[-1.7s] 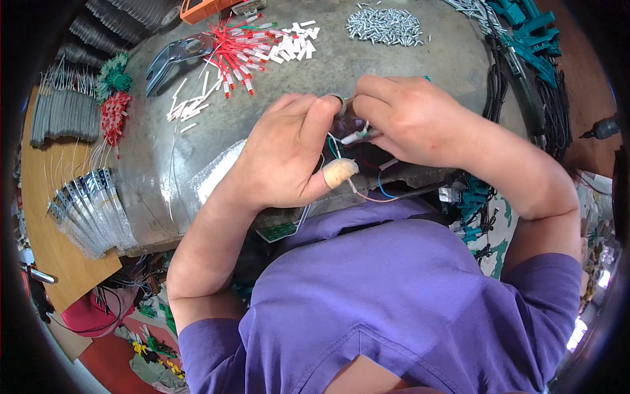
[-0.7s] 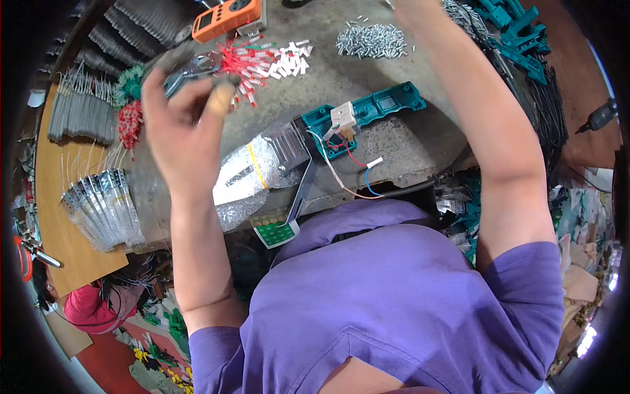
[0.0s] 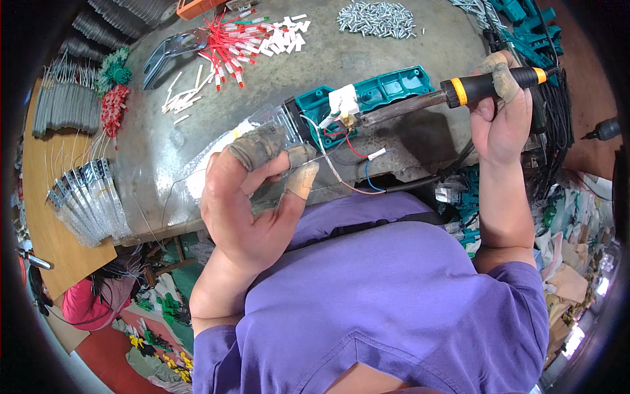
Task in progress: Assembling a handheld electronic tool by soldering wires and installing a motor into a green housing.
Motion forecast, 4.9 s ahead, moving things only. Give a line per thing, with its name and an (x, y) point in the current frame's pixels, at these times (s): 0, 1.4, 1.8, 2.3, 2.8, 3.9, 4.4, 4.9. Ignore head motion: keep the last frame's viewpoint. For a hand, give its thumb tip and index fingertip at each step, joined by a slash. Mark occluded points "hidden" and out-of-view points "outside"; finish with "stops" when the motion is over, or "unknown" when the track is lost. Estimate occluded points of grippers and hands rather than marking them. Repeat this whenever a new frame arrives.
black and orange soldering iron: (459, 92) (460, 99) (462, 99) (467, 101) (466, 103) (498, 67) (494, 69) (491, 74)
thin silver solder wire: (187, 177) hidden (193, 146) stops
green tool housing with bubble-wrapped metal head: (305, 110) (305, 110) (305, 110) (305, 110) (305, 110) (367, 90) stops
left hand: (297, 177)/(255, 142) (255, 124)/(234, 103) (334, 157)/(322, 106) (332, 152)/(326, 93) (331, 149)/(331, 88) stops
right hand: (500, 72)/(491, 55) (504, 85)/(492, 64) (506, 88)/(494, 69) (519, 93)/(501, 68) (513, 92)/(498, 67) (545, 77)/(531, 60) (542, 76)/(524, 57) (537, 83)/(523, 61)

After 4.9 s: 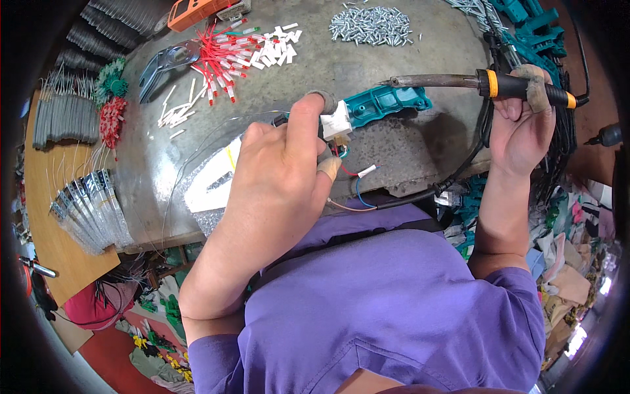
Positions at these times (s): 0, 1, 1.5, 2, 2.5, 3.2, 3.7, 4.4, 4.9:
black and orange soldering iron: (491, 84) (464, 95) (460, 99) (460, 100) (459, 101) (455, 96) (455, 98) (432, 31) (358, 65)
thin silver solder wire: (187, 163) (174, 204) (177, 203) (180, 199) (186, 174) (196, 142) stops
green tool housing with bubble-wrapped metal head: (357, 108) (295, 123) stops
left hand: (323, 167)/(321, 106) (271, 164)/(234, 130) (279, 154)/(246, 120) (286, 157)/(257, 120) (258, 139)/(244, 112) (367, 201)/(379, 185) (334, 171)/(311, 139) (356, 190)/(357, 171) (338, 167)/(304, 146)
right hand: (539, 94)/(525, 69) (519, 85)/(503, 57) (515, 88)/(499, 50) (516, 87)/(495, 61) (515, 88)/(494, 61) (512, 86)/(495, 57) (511, 87)/(494, 62) (475, 99)/(471, 45) (378, 158)/(377, 87)

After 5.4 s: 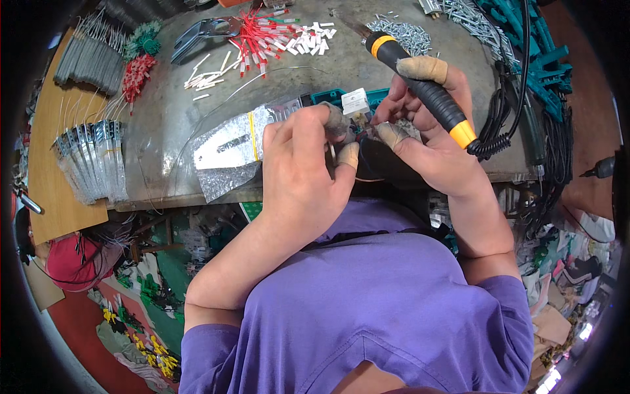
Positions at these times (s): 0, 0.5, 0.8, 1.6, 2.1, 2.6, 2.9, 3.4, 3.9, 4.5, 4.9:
black and orange soldering iron: (384, 47) (389, 44) (376, 51) (369, 56) (375, 53) (373, 52) (481, 78) (466, 108) (466, 112) (467, 117) (490, 71)
left hand: (342, 152)/(332, 121) (359, 152)/(353, 123) (342, 144)/(342, 113) (343, 145)/(330, 105) (359, 146)/(339, 108) (345, 146)/(329, 119) (342, 142)/(344, 105) (340, 145)/(351, 110) (351, 143)/(362, 116) (349, 145)/(363, 105) (349, 148)/(354, 106)
right hand: (387, 133)/(396, 65) (390, 133)/(401, 61) (384, 131)/(393, 62) (379, 132)/(391, 68) (380, 128)/(401, 62) (384, 127)/(396, 60) (541, 97)/(517, 62) (520, 104)/(501, 80) (519, 111)/(500, 86) (524, 113)/(498, 84) (540, 86)/(515, 59)

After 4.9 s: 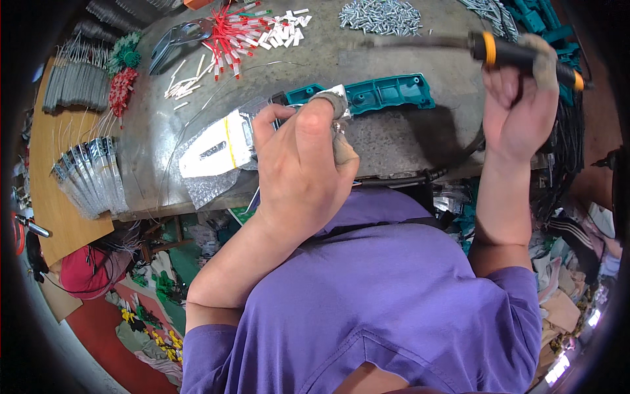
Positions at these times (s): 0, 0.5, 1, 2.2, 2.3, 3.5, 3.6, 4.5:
white switch block with wires: (338, 97) (338, 97) (338, 97) (339, 110) (340, 110) (337, 104) stops
left hand: (332, 145)/(326, 102) (329, 144)/(329, 107) (343, 139)/(341, 98) (331, 146)/(324, 97) (331, 146)/(324, 96) (321, 145)/(315, 120) (319, 143)/(313, 121) (319, 133)/(325, 111)

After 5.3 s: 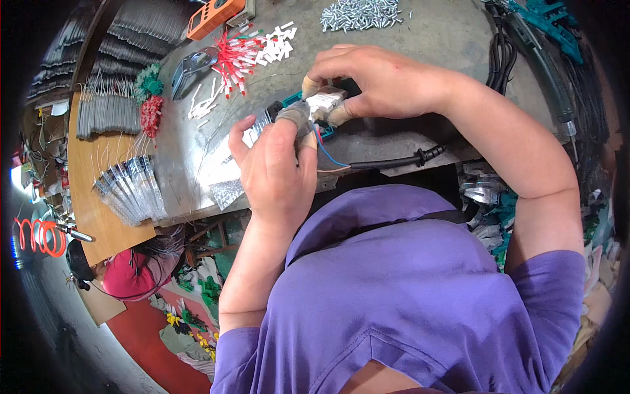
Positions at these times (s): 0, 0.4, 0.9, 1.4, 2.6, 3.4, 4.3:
green tool housing with bubble-wrapped metal head: (289, 102) (289, 102) (289, 102) (308, 108) (302, 121) (297, 125) (313, 122)
white switch block with wires: (325, 101) (325, 101) (326, 106) (324, 98) (321, 116) (315, 116) (306, 84)
black power cord: (420, 157) (420, 157) (420, 157) (443, 151) (390, 105) (403, 128) (415, 142)
left hand: (301, 136)/(294, 122) (305, 135)/(303, 120) (298, 141)/(288, 112) (309, 109)/(295, 80) (316, 142)/(309, 83) (312, 141)/(300, 88) (303, 108)/(298, 68)
right hand: (334, 119)/(314, 92) (332, 119)/(315, 97) (340, 119)/(316, 98) (336, 182)/(343, 167) (361, 88)/(359, 75) (353, 93)/(343, 83) (352, 177)/(327, 157)

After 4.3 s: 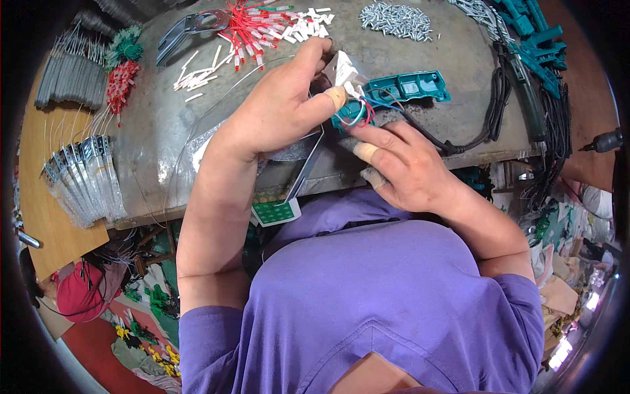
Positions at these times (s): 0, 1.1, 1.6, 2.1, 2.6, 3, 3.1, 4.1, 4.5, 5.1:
white switch block with wires: (345, 74) (349, 84) (349, 87) (346, 78) (348, 83) (353, 90) (347, 88) (347, 100) stops
black power cord: (448, 148) (448, 148) (448, 148) (448, 148) (448, 148) (448, 148) (448, 148) (427, 118) (421, 122) (415, 118)
left hand: (341, 98)/(334, 55) (336, 109)/(343, 57) (337, 114)/(345, 62) (343, 105)/(340, 57) (340, 111)/(343, 60) (337, 114)/(347, 63) (334, 113)/(344, 63) (335, 119)/(341, 77) (323, 122)/(334, 66) (330, 119)/(336, 66)
right hand: (371, 175)/(359, 153) (388, 157)/(372, 127) (395, 178)/(391, 145) (395, 180)/(381, 154) (386, 180)/(372, 145) (389, 171)/(378, 147) (388, 171)/(379, 147) (396, 117)/(391, 89) (401, 123)/(395, 96) (388, 143)/(370, 117)

